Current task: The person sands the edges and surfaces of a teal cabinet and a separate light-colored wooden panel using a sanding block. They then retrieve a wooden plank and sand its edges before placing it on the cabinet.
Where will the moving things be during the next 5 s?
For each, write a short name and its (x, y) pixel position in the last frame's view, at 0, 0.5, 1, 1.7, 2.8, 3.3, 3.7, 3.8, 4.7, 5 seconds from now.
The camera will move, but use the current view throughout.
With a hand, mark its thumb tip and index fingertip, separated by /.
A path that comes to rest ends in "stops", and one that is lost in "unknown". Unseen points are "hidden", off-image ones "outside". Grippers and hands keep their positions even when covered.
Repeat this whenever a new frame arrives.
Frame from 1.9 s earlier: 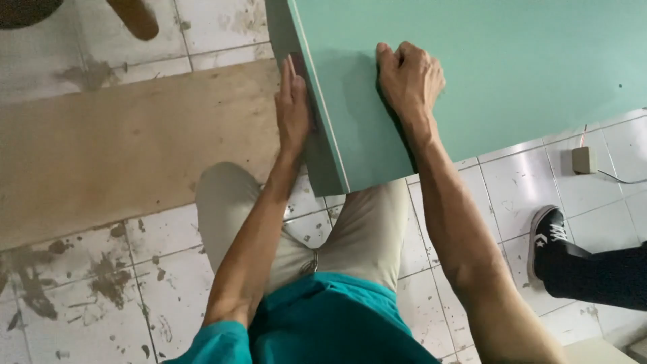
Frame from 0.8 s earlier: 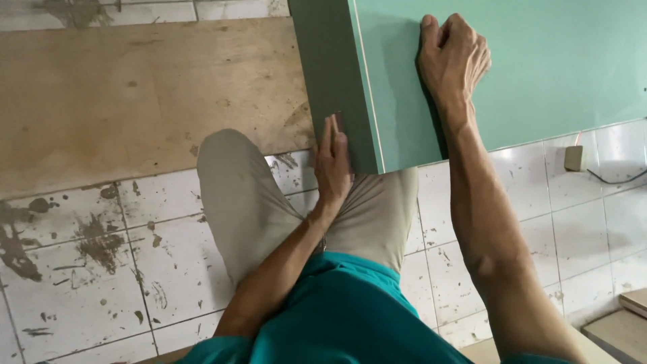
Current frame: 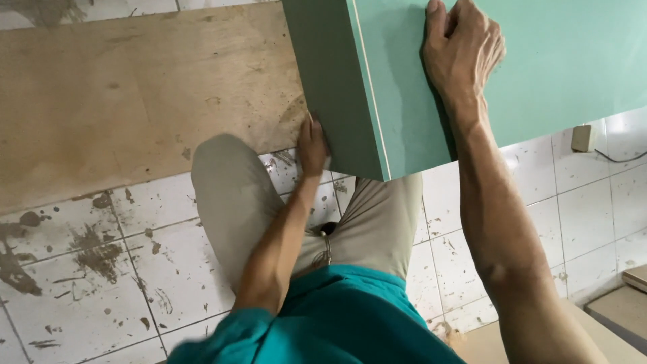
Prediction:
wooden sanding block: (313, 131) (301, 178) (322, 166) (324, 163) (328, 171) (313, 181) (324, 169) (328, 180) (323, 162) (330, 167)
left hand: (313, 122)/(316, 113) (292, 170)/(296, 164) (316, 160)/(314, 154) (317, 154)/(324, 153) (315, 150)/(321, 159) (306, 171)/(312, 170) (316, 158)/(319, 157) (319, 162)/(328, 169) (312, 148)/(324, 159) (317, 153)/(325, 161)
right hand: outside/(450, 35) (450, 18)/(455, 39) unknown

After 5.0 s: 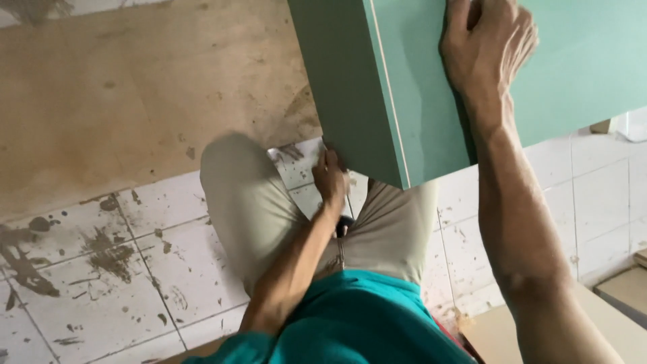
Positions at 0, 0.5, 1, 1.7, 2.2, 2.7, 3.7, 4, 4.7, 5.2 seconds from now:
wooden sanding block: (339, 167) (347, 164) (378, 150) (335, 116) (332, 163) (339, 177) (313, 83) (300, 41) outside outside
left hand: (326, 154)/(334, 161) (341, 154)/(331, 135) (377, 156)/(357, 123) (333, 112)/(322, 91) (324, 144)/(331, 144) (326, 154)/(333, 157) (307, 70)/(297, 64) (294, 24)/(284, 22) outside outside
right hand: outside/(470, 34) outside/(465, 28) outside/(466, 25) outside/(466, 21) outside/(472, 26) outside/(469, 20) outside/(464, 25) outside/(466, 31) outside/(461, 31) outside/(459, 29)

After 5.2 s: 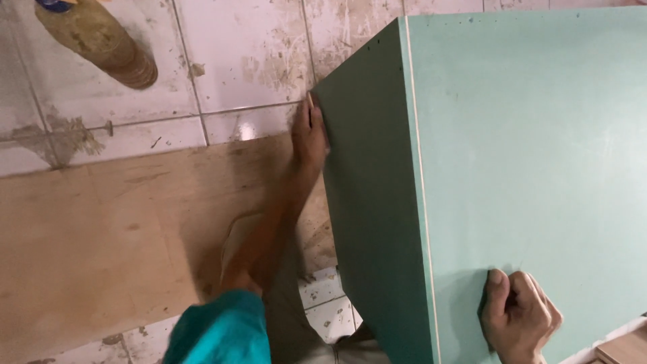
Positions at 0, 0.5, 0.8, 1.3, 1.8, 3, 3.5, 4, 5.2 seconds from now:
wooden sanding block: (318, 118) (321, 138) (323, 150) (315, 114) (317, 123) (387, 46) (395, 101) (393, 17) (315, 113)
left hand: (312, 111)/(310, 99) (314, 119)/(314, 107) (313, 127)/(323, 122) (308, 106)/(306, 97) (310, 114)/(309, 107) (387, 75)/(370, 41) (397, 110)/(380, 74) (395, 51)/(376, 13) (308, 107)/(303, 95)

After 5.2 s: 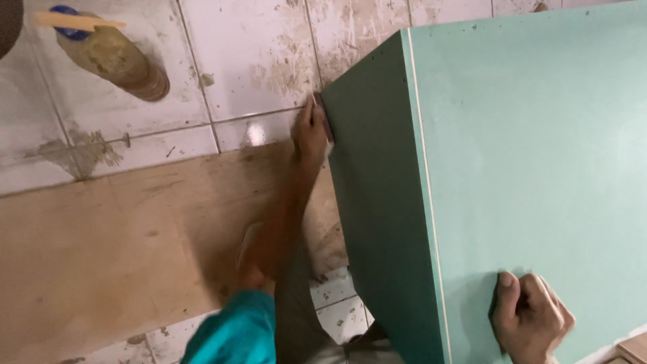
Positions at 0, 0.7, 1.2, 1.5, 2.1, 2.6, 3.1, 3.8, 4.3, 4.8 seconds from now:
wooden sanding block: (323, 119) (325, 109) (408, 51) (396, 45) (414, 151) (411, 186) (390, 69) (388, 45) (319, 99) (342, 165)
left hand: (316, 114)/(311, 102) (320, 106)/(313, 93) (403, 91)/(386, 45) (401, 86)/(374, 35) (414, 178)/(394, 130) (415, 202)/(395, 159) (400, 83)/(380, 37) (389, 74)/(366, 32) (320, 100)/(309, 89) (340, 164)/(344, 159)
right hand: (514, 275)/(518, 311) (506, 273)/(512, 305) (504, 276)/(513, 306) (502, 278)/(508, 305) (503, 281)/(514, 307) (506, 288)/(519, 311) (501, 278)/(512, 304) (502, 278)/(515, 309) (508, 277)/(519, 313) (506, 283)/(518, 312)

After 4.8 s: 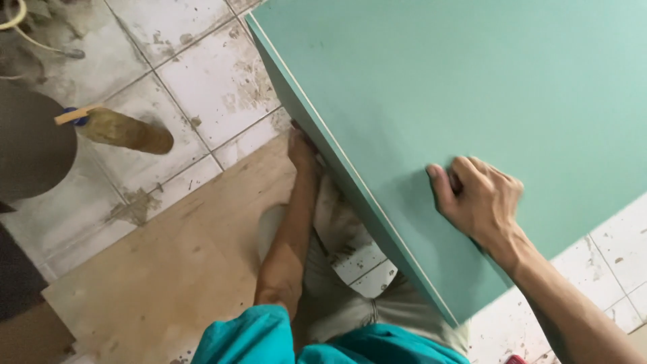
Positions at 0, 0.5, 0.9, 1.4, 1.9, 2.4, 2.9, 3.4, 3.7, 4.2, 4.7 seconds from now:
wooden sanding block: (302, 134) (385, 258) (393, 282) (349, 224) (287, 112) (285, 112) (290, 117) (242, 26) (308, 127) (455, 331) (365, 148)
left hand: (299, 134)/(303, 130) (374, 243)/(370, 237) (383, 272)/(389, 274) (336, 218)/(338, 200) (280, 110)/(280, 106) (277, 108)/(285, 106) (280, 109)/(283, 106) (250, 45)/(229, 28) (320, 142)/(291, 119) (468, 350)/(459, 328) (375, 156)/(377, 135)
right hand: (434, 165)/(461, 189) (436, 173)/(462, 186) (435, 171)/(461, 183) (429, 162)/(454, 183) (435, 166)/(462, 193) (433, 160)/(462, 191) (433, 160)/(461, 191) (433, 165)/(458, 191) (429, 171)/(459, 187) (448, 170)/(468, 193) (558, 194)/(575, 181)

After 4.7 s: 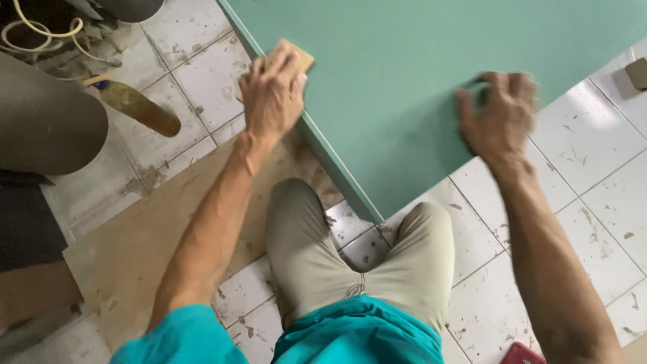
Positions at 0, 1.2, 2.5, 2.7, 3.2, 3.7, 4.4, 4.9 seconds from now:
wooden sanding block: (288, 65) (226, 3) (437, 175) (390, 167) (355, 183) (266, 84) outside (228, 22)
left hand: (299, 74)/(296, 53) (238, 7)/outside (431, 193)/(453, 156) (386, 175)/(380, 145) (390, 228)/(338, 179) (376, 227)/(340, 178) (383, 198)/(341, 178) (348, 195)/(337, 177)
right hand: (458, 92)/(474, 82) (483, 60)/(513, 44) (450, 108)/(459, 83) (394, 177)/(393, 132) (348, 199)/(339, 173) (266, 102)/(255, 79) outside (219, 33)/(218, 9)

